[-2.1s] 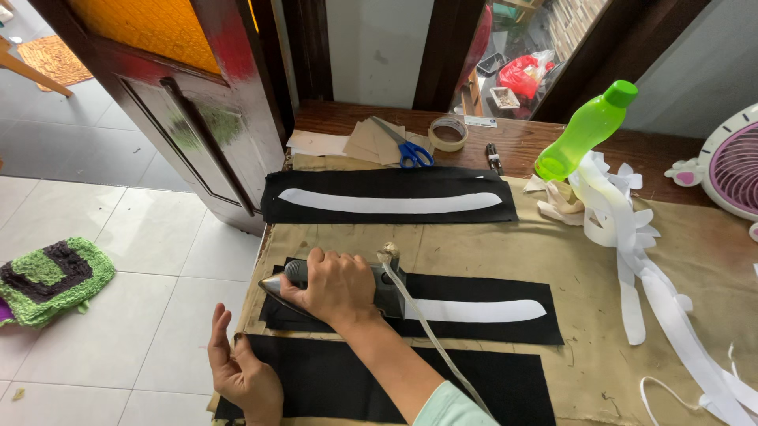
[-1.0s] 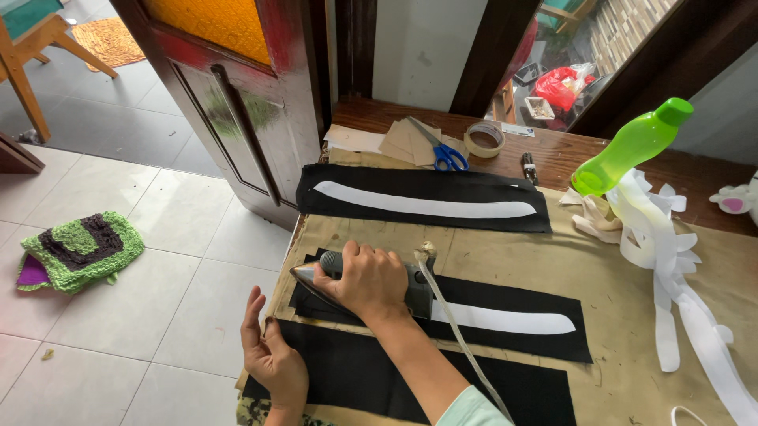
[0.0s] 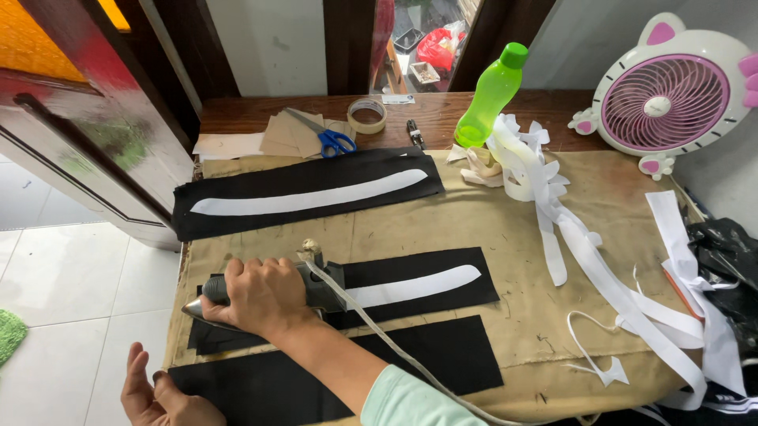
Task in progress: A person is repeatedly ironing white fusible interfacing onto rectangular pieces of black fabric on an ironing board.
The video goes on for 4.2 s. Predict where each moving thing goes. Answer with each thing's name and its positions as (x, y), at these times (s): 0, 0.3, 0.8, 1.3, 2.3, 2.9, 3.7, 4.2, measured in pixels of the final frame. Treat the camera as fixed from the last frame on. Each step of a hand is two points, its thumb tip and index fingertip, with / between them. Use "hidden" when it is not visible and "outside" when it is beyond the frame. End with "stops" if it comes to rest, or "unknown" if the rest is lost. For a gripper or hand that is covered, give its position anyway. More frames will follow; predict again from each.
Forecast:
grey clothes iron: (272, 296) (272, 297) (271, 295) (290, 301) (452, 281) stops
left hand: (161, 385)/(149, 363) (161, 386)/(147, 364) (157, 385)/(148, 365) (166, 381)/(158, 357) (228, 329)/(213, 322) (228, 328)/(222, 319) (214, 329)/(199, 314) (213, 325)/(214, 317)
right hand: (201, 304)/(249, 293) (200, 304)/(249, 292) (202, 302)/(250, 295) (227, 311)/(275, 297) (418, 289)/(452, 272) (414, 283)/(451, 278) stops

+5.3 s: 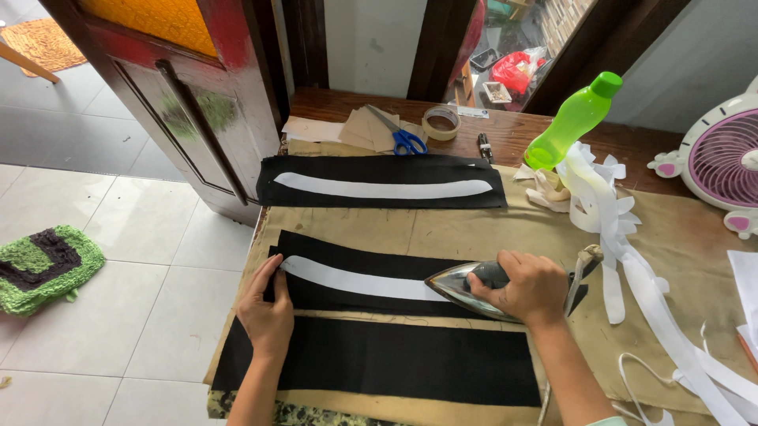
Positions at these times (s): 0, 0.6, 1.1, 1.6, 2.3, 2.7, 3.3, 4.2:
grey clothes iron: (503, 289) (501, 291) (500, 293) (525, 265) (549, 247) stops
black fabric rectangle: (381, 360) (381, 360) (381, 360) (381, 360) (380, 357) (354, 346) (362, 358) (400, 323)
left hand: (283, 279)/(282, 263) (267, 283)/(260, 263) (290, 282)/(277, 266) (272, 317)/(250, 298) (232, 366)/(227, 368) unknown
right hand: (471, 280)/(509, 285) (472, 288)/(507, 288) (471, 290)/(508, 294) (490, 246)/(521, 255) (523, 251)/(545, 236) (498, 363)/(528, 352) (502, 424)/(510, 385) (554, 320)/(561, 324)

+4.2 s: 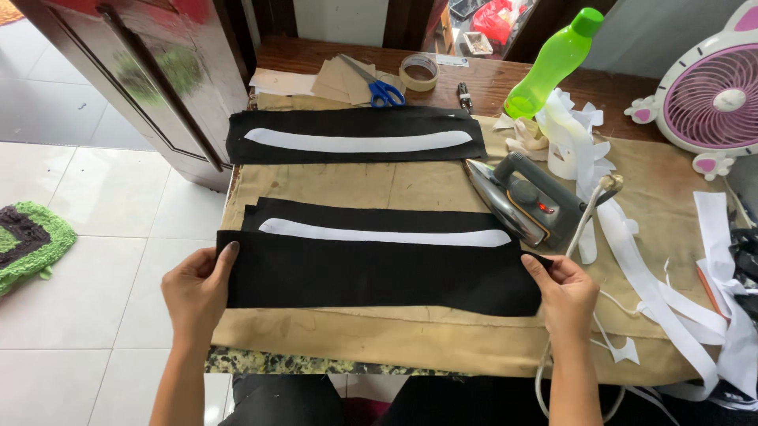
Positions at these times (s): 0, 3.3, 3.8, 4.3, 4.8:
black fabric rectangle: (379, 275) (391, 294) (385, 233) stops
left hand: (233, 255)/(231, 262) (220, 298)/(221, 311) (225, 248)/(244, 246) (265, 236)/(260, 224) (241, 230)/(239, 215)

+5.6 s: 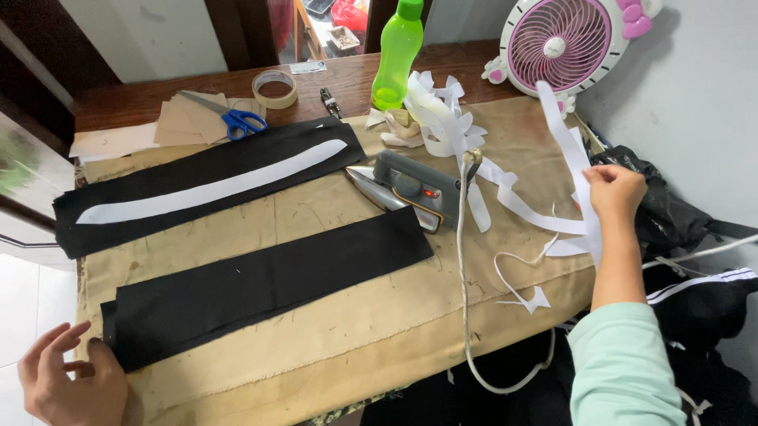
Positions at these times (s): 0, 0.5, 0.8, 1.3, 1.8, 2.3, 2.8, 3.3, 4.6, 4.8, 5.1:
white interfacing strip: (580, 172) (532, 168) (261, 399) (288, 401) (281, 289) (224, 367) (104, 349) (161, 352) (275, 283) stops
left hand: (87, 351)/(88, 332) (194, 369)/(191, 340) (248, 388)/(279, 364) (305, 419)/(307, 424) (187, 349)/(187, 346) (295, 368)/(294, 355) (104, 354)/(95, 337) (115, 363)/(131, 341) (221, 339)/(194, 315) (151, 344)/(119, 344) (140, 343)/(122, 353)
right hand: (587, 173)/(592, 174) (550, 230)/(560, 225) (311, 409)/(317, 409) (323, 410)/(314, 402) (362, 254)/(371, 266) (296, 356)/(295, 342) (322, 346)/(321, 329) (342, 333)/(339, 336) (391, 246)/(410, 233) (389, 260)/(388, 258) (392, 267)/(393, 261)

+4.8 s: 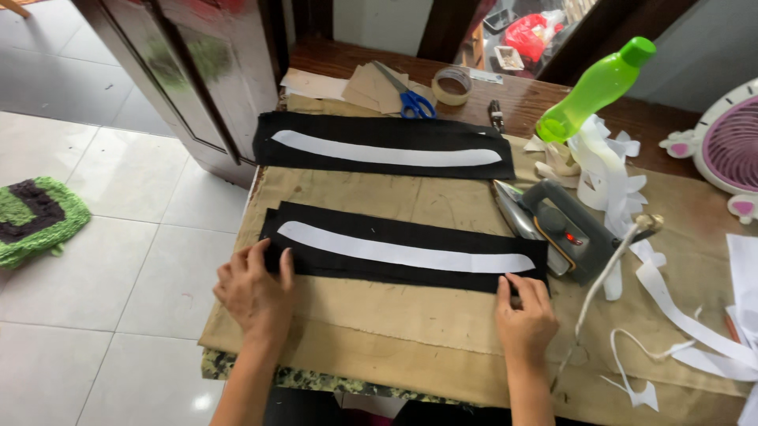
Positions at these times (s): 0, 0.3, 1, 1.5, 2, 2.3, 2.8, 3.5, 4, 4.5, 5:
left hand: (291, 261)/(270, 248) (280, 255)/(265, 256) (267, 260)/(259, 255) (339, 281)/(325, 246) (350, 293)/(347, 259) (345, 292)/(343, 261) (340, 289)/(344, 264) (340, 288)/(343, 265) (337, 285)/(344, 266) stops
right hand: (510, 284)/(510, 282) (510, 293)/(514, 288) (507, 291)/(506, 286) (496, 292)/(506, 277) (484, 297)/(493, 276) (480, 295)/(486, 274) (484, 294)/(488, 278) (486, 295)/(490, 279) (487, 294)/(491, 279) (486, 294)/(490, 278) (541, 234)/(547, 225)

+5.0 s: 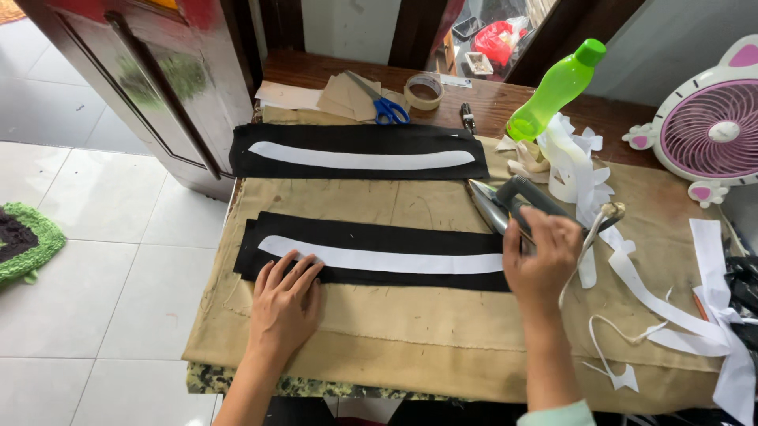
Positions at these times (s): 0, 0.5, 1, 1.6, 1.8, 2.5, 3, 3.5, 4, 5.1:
grey clothes iron: (528, 213) (528, 213) (528, 213) (528, 213) (535, 212) (478, 263) (475, 260) (475, 260) (479, 262) (486, 262)
left hand: (317, 287)/(324, 269) (316, 287)/(321, 268) (314, 288)/(317, 265) (315, 289)/(318, 265) (315, 286)/(318, 261) (316, 286)/(317, 262) (313, 284)/(313, 259) (307, 281)/(299, 253) (307, 280)/(281, 247) (299, 276)/(271, 246)
right hand: (514, 227)/(519, 218) (429, 295)/(433, 269) (434, 301)/(435, 271) (496, 236)/(506, 221) (496, 193)/(536, 188) (449, 255)/(486, 264) (449, 247)/(486, 260) (451, 247)/(485, 261) (455, 248)/(491, 262) (460, 247)/(497, 260)

